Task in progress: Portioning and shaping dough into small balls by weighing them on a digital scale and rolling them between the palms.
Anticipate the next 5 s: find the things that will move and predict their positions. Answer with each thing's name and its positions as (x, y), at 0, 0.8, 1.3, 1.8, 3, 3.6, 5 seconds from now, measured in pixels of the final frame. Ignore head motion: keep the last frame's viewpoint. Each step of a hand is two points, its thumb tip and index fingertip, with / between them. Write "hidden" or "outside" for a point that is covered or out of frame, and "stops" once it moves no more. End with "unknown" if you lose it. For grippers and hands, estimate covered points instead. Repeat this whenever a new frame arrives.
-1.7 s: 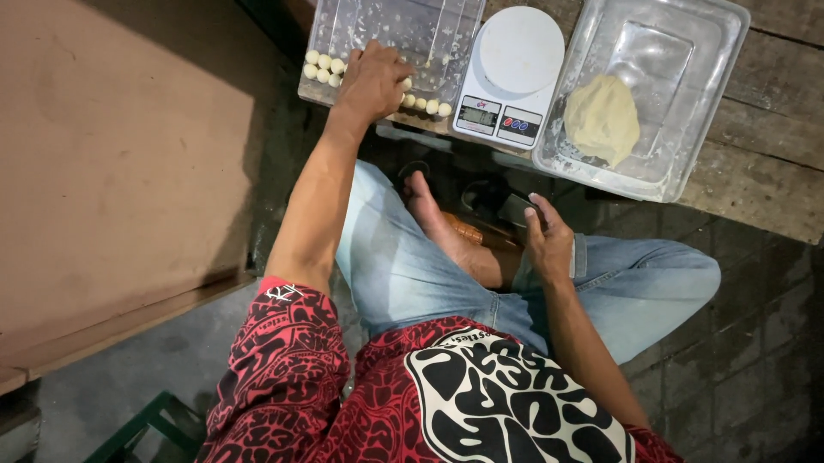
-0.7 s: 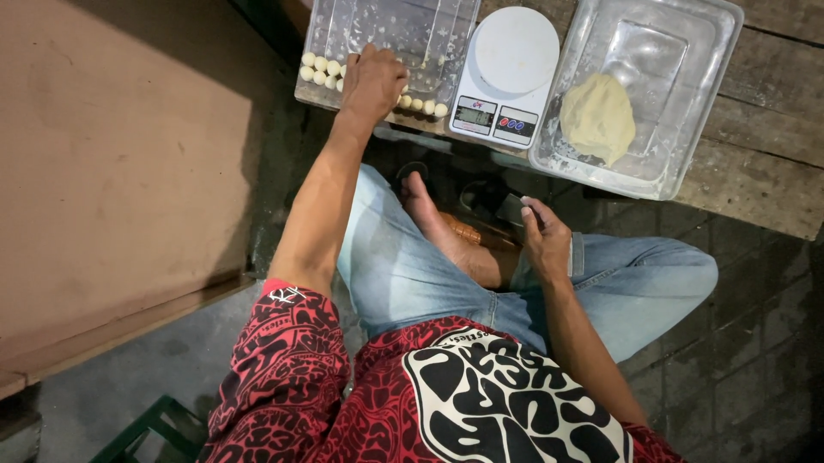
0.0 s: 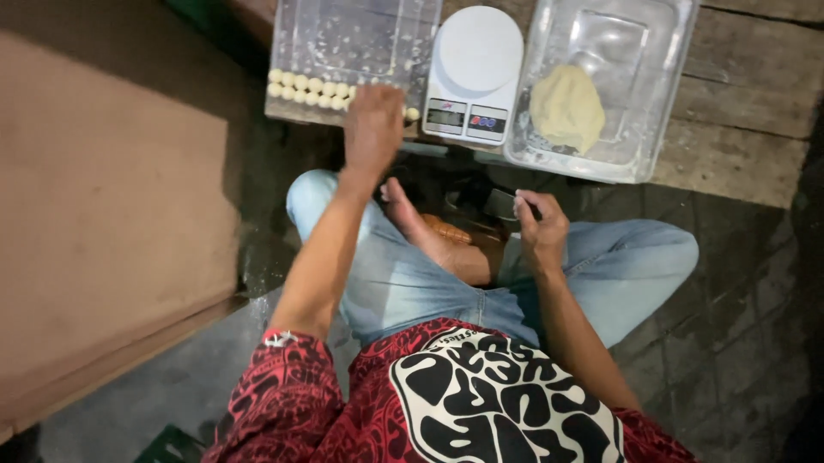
small dough portion: hidden hidden hidden (579, 173) (503, 63) (490, 63) (501, 64)
left hand: (401, 110)/(403, 102) (547, 178)/(552, 164) (556, 164)/(553, 163) (552, 166)/(550, 167) (505, 71)/(501, 65) (489, 238)/(488, 226) (499, 76)/(500, 63)
right hand: (519, 201)/(520, 195) (579, 147)/(600, 141) (585, 157)/(598, 150) (582, 171)/(594, 166) (580, 201)/(569, 188) (528, 209)/(535, 205) (527, 205)/(523, 201)

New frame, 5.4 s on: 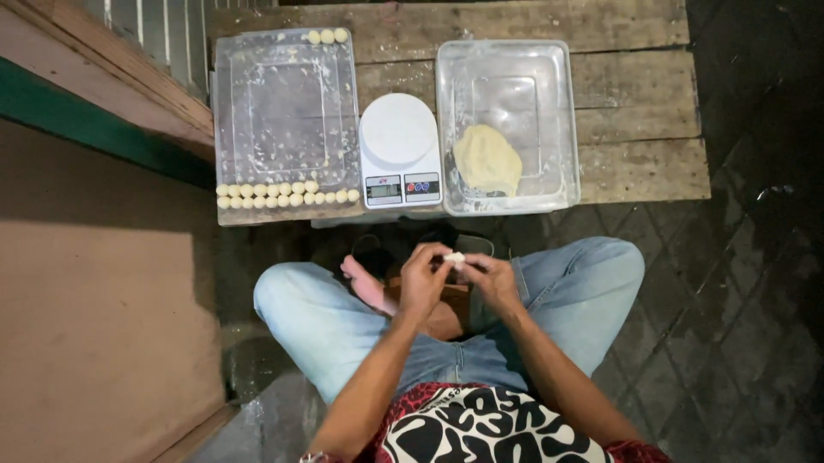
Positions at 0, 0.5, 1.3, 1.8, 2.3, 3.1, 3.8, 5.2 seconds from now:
small dough portion: (455, 258) (450, 271) hidden hidden hidden (376, 225) (322, 180) (329, 180)
left hand: (453, 266)/(451, 253) (449, 275)/(447, 261) (430, 253)/(448, 233) (429, 249)/(464, 232) (446, 279)/(448, 253) (386, 228)/(385, 221) (324, 185)/(322, 175) (328, 182)/(329, 177)
right hand: (457, 270)/(460, 260) (458, 275)/(460, 270) (441, 286)/(440, 247) (418, 318)/(409, 267) (429, 275)/(419, 222) (456, 271)/(467, 236) (457, 281)/(465, 255) (461, 279)/(462, 261)

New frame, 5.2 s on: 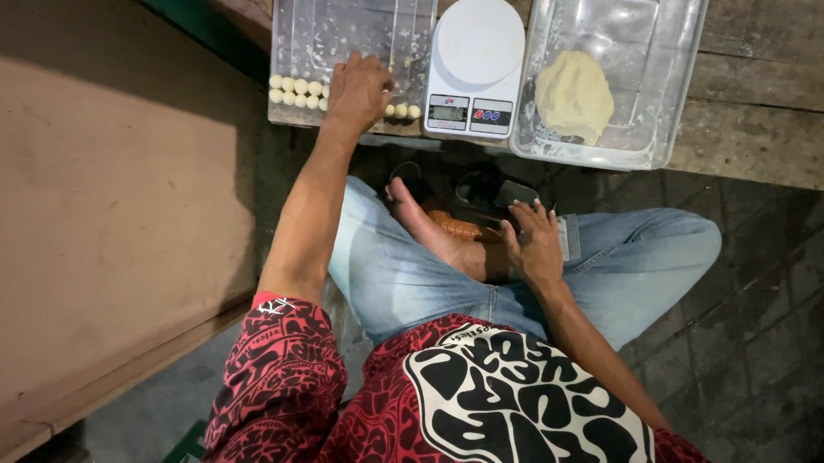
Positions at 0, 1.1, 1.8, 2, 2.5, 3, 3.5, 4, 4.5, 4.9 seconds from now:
small dough portion: hidden hidden hidden (580, 174) (595, 147) (586, 151) (573, 174) (542, 188) (487, 51) (484, 53)
left hand: (384, 92)/(386, 87) (555, 169)/(561, 151) (556, 158)/(554, 161) (554, 157)/(553, 160) (554, 156)/(553, 158) (556, 160)/(554, 156) (549, 175)/(556, 157) (536, 190)/(541, 180) (481, 56)/(481, 50) (487, 121)/(481, 94)
right hand: (505, 226)/(511, 208) (586, 132)/(604, 125) (577, 162)/(590, 146) (580, 175)/(591, 167) (588, 145)/(608, 137) (568, 149)/(586, 151) (576, 171)/(578, 172) (556, 190)/(544, 192) (540, 208)/(540, 196) (539, 209)/(540, 198)

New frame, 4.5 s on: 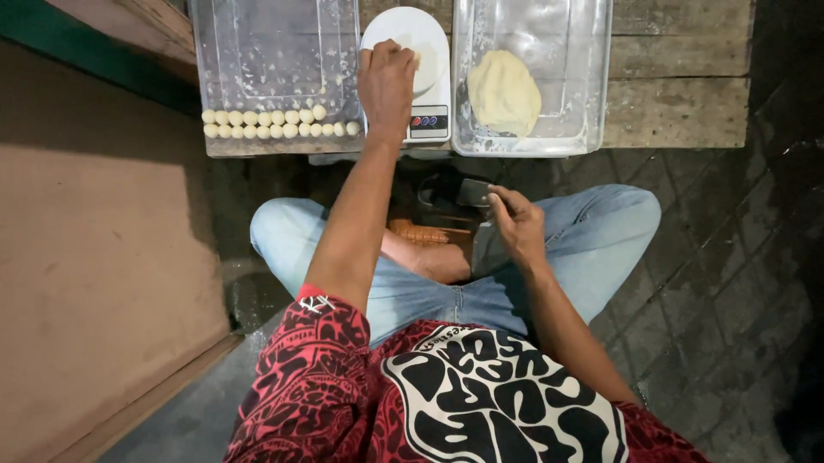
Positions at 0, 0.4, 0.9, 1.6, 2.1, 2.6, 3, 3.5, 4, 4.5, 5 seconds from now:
tiny pinch of dough: hidden hidden hidden (534, 138) (465, 191) (430, 113) hidden hidden hidden hidden hidden
left hand: (413, 63)/(411, 57) (428, 125)/(417, 100) (458, 229)/(461, 223) (456, 228)/(460, 220) (468, 206)/(462, 179) (431, 120)/(427, 114) (407, 63)/(404, 48) (439, 183)/(437, 165) (453, 223)/(447, 220) (442, 208)/(446, 200) (446, 206)/(447, 204)
right hand: (492, 202)/(490, 191) (491, 204)/(491, 192) (516, 148)/(539, 139) (531, 136)/(540, 131) (471, 192)/(470, 191) (500, 184)/(479, 188) (496, 184)/(477, 188) (483, 187)/(478, 183) (461, 139)/(463, 130) (395, 77)/(392, 53) (353, 112)/(322, 88)

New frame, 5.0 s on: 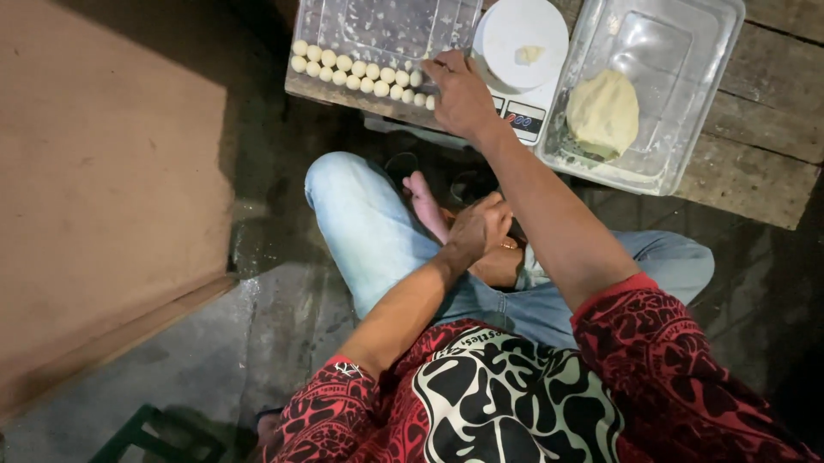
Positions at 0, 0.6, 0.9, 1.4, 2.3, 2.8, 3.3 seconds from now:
small dough portion: (529, 54) (529, 54) (529, 54) (529, 54) (492, 202) hidden hidden
left hand: (507, 217)/(507, 215) (508, 217)/(511, 214) (507, 216)/(510, 213) (508, 217)/(514, 208) (473, 177)/(496, 171) (508, 190)/(547, 191) (474, 220)/(523, 204)
right hand: (445, 97)/(424, 64) (445, 93)/(425, 76) (444, 94)/(426, 74) (481, 62)/(474, 46) (500, 206)/(499, 195) (531, 217)/(544, 166) (486, 243)/(494, 178)

